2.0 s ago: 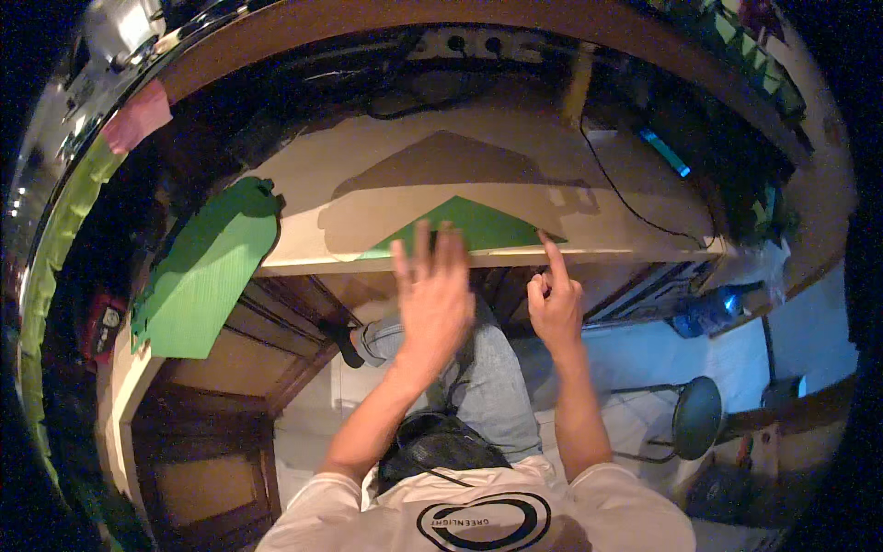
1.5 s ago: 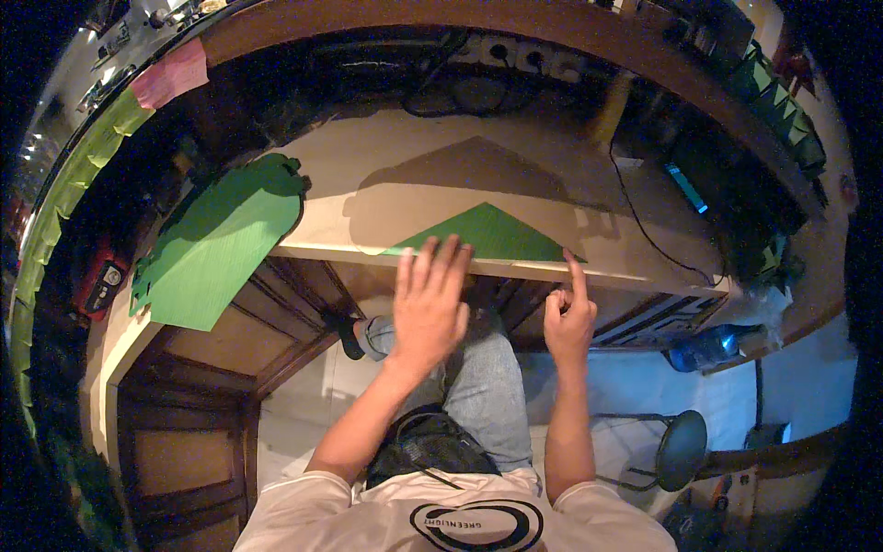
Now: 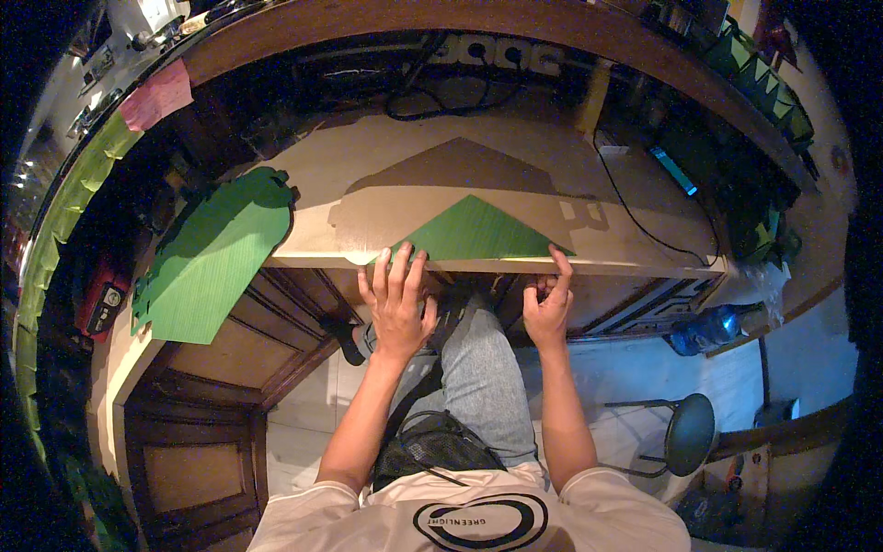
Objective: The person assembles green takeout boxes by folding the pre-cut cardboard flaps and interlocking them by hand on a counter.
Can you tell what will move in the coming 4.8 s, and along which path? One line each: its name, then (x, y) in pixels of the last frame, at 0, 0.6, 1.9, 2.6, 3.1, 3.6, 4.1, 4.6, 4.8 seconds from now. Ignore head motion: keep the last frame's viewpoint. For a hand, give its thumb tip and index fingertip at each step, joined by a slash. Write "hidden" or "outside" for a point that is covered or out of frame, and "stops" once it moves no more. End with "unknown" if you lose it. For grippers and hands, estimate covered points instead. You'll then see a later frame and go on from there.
left hand: (425, 296)/(420, 254) (423, 299)/(419, 256) (418, 297)/(411, 252) (524, 300)/(543, 244) (416, 308)/(416, 252) (412, 305)/(409, 250) (433, 304)/(430, 248) (492, 308)/(503, 251) (419, 309)/(415, 253)
right hand: (536, 286)/(554, 247) (531, 288)/(553, 247) (541, 295)/(555, 250) (541, 296)/(560, 252) (547, 296)/(568, 252) (469, 298)/(481, 245) (536, 296)/(556, 252) (548, 296)/(565, 251) (552, 295)/(568, 251)

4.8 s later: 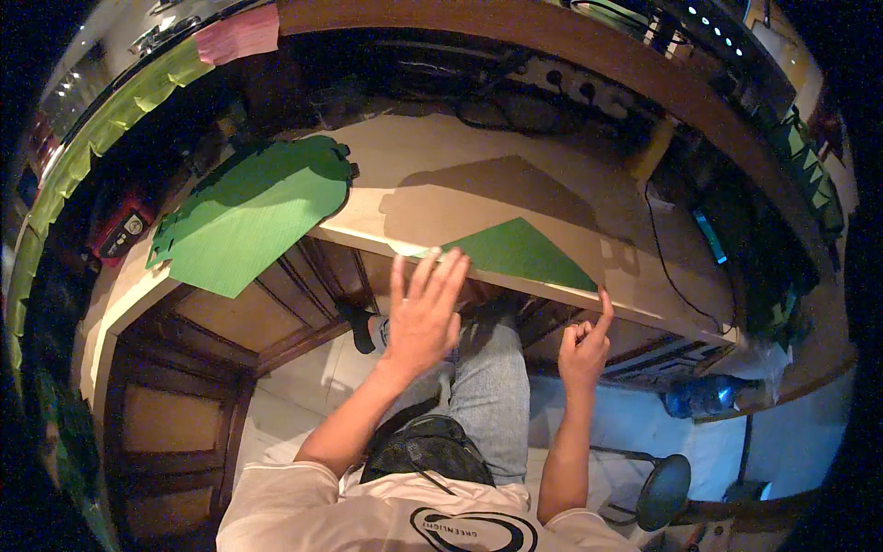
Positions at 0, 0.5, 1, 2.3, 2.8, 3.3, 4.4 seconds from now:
green and tan cardboard box blank: (510, 221) (507, 221) (528, 250) (546, 257) (549, 266) stops
left hand: (451, 313)/(464, 258) (473, 311)/(474, 259) (485, 345)/(480, 280) (462, 299)/(484, 277) (531, 389)/(538, 353) (504, 354)/(516, 358) (384, 276)/(483, 256)
right hand: (577, 328)/(602, 290) (545, 337)/(578, 294) (514, 370)/(531, 339) (691, 415)/(622, 316) (653, 461)/(559, 354) unknown

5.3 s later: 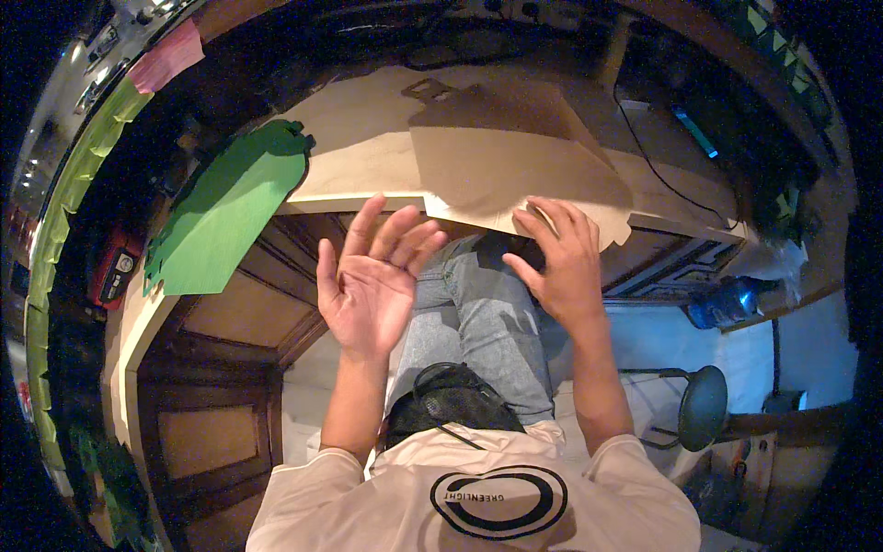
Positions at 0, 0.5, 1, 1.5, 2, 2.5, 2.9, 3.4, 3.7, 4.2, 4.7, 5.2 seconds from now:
green and tan cardboard box blank: (513, 159) (489, 165) (503, 158) (500, 149) (490, 149) (497, 148) (502, 150) (493, 147) (489, 150) (489, 146) stops
left hand: (316, 243)/(378, 192) (403, 253)/(421, 205) (430, 218)/(431, 189) (429, 195)/(432, 172) (447, 206)/(466, 160) (493, 235)/(506, 179) (494, 237)/(506, 179) (508, 233)/(524, 182) (418, 239)/(414, 179) (416, 240)/(408, 183) (410, 241)/(404, 182) (454, 236)/(454, 177)
right hand: (517, 254)/(522, 216) (538, 235)/(524, 217) (557, 226)/(549, 202) (561, 200)/(563, 186) (544, 185)/(549, 160) (523, 229)/(524, 187) (586, 234)/(592, 194) (590, 232)/(596, 193) (593, 232)/(597, 195) (553, 230)/(563, 190) (506, 237)/(502, 189) (575, 234)/(584, 192)

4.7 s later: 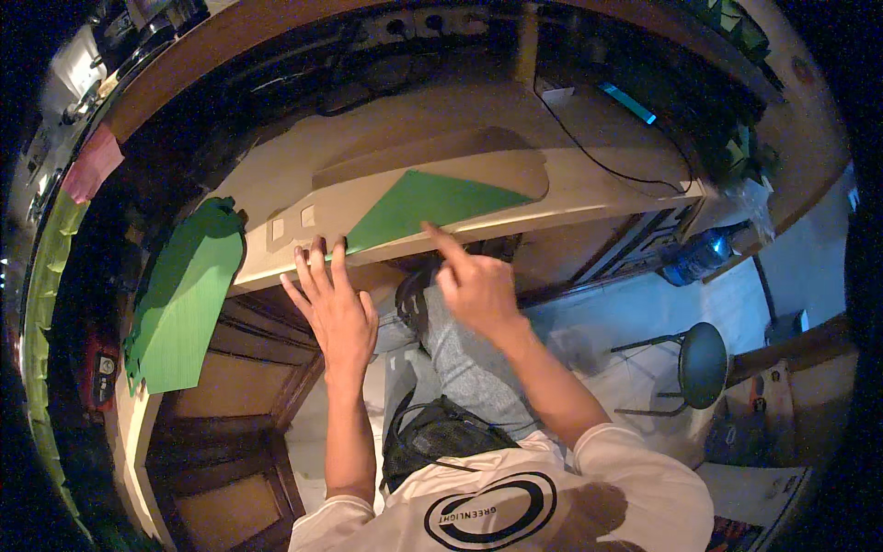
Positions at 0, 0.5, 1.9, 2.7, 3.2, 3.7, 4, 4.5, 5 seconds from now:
green and tan cardboard box blank: (414, 182) (412, 177) (414, 178) (413, 182) (442, 192) (427, 194) (421, 191) (422, 196) (410, 201)
left hand: (358, 294)/(336, 240) (398, 279)/(382, 224) (354, 298)/(341, 245) (357, 304)/(361, 266) (421, 293)/(420, 277) (436, 280)/(425, 258) (427, 290)/(397, 246) (358, 278)/(378, 244) (353, 274)/(368, 234)
right hand: (449, 267)/(433, 222) (519, 245)/(518, 201) (446, 264)/(433, 218) (445, 310)/(442, 262) (462, 296)/(452, 278) (464, 272)/(475, 244) (470, 280)/(479, 245) (515, 257)/(487, 236) (507, 233)/(473, 212)

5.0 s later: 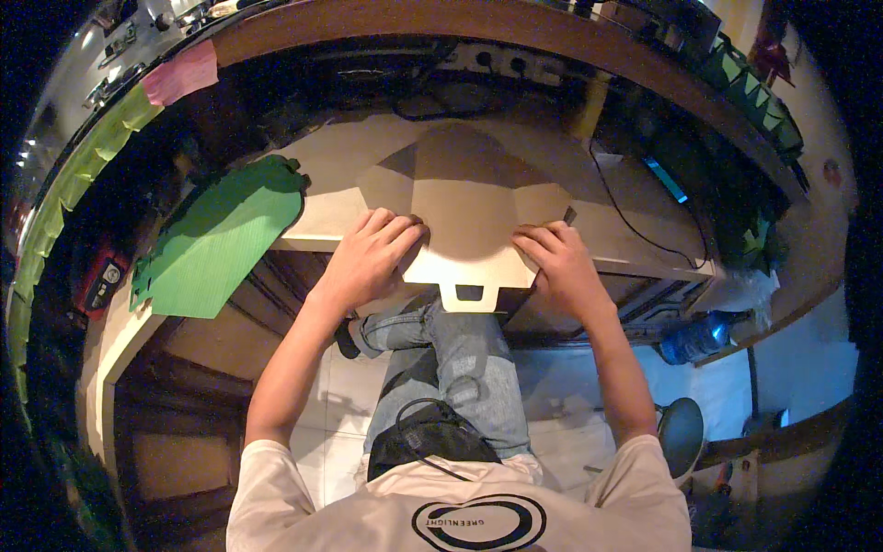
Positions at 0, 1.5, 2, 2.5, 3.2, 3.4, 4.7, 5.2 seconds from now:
green and tan cardboard box blank: (466, 214) (476, 191) (474, 192) (480, 190) (474, 211) (482, 227) (488, 204) (495, 204)
left hand: (396, 263)/(423, 231) (419, 208)/(422, 187) (414, 208)/(423, 187) (404, 205)/(422, 182) (403, 228)/(395, 194) (419, 269)/(408, 246) (429, 221)/(416, 181) (431, 220)/(429, 188)
right hand: (540, 265)/(517, 238) (422, 249)/(436, 214) (501, 241)/(516, 215) (404, 256)/(426, 216) (565, 314)/(603, 275) (470, 324)/(464, 285) (535, 237)/(559, 203) (468, 267)/(475, 228)

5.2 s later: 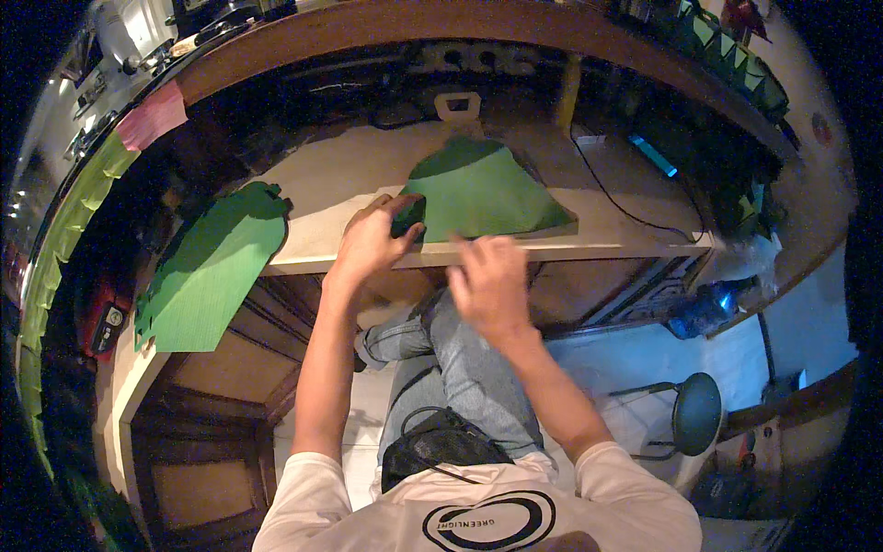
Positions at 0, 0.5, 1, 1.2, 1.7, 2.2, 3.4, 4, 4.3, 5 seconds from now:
green and tan cardboard box blank: (480, 204) (477, 211) (469, 221) (487, 249) (488, 257) (495, 259) (495, 266) (495, 269) (490, 266) (454, 273)
left hand: (418, 228)/(412, 196) (418, 230)/(414, 202) (434, 300)/(420, 235) (471, 329)/(485, 245) (508, 267)/(514, 227) (504, 262)/(503, 205) (509, 252)/(511, 204) (508, 255)/(510, 210) (499, 224)/(494, 182) (494, 210)/(492, 198)
right hand: (459, 271)/(461, 231) (514, 274)/(515, 229) (522, 289)/(546, 250) (617, 268)/(607, 233) (650, 190)/(605, 168) (613, 175)/(566, 159) (586, 184)/(549, 176) (568, 183)/(535, 176) (537, 202)/(529, 173) (492, 169)/(495, 174)

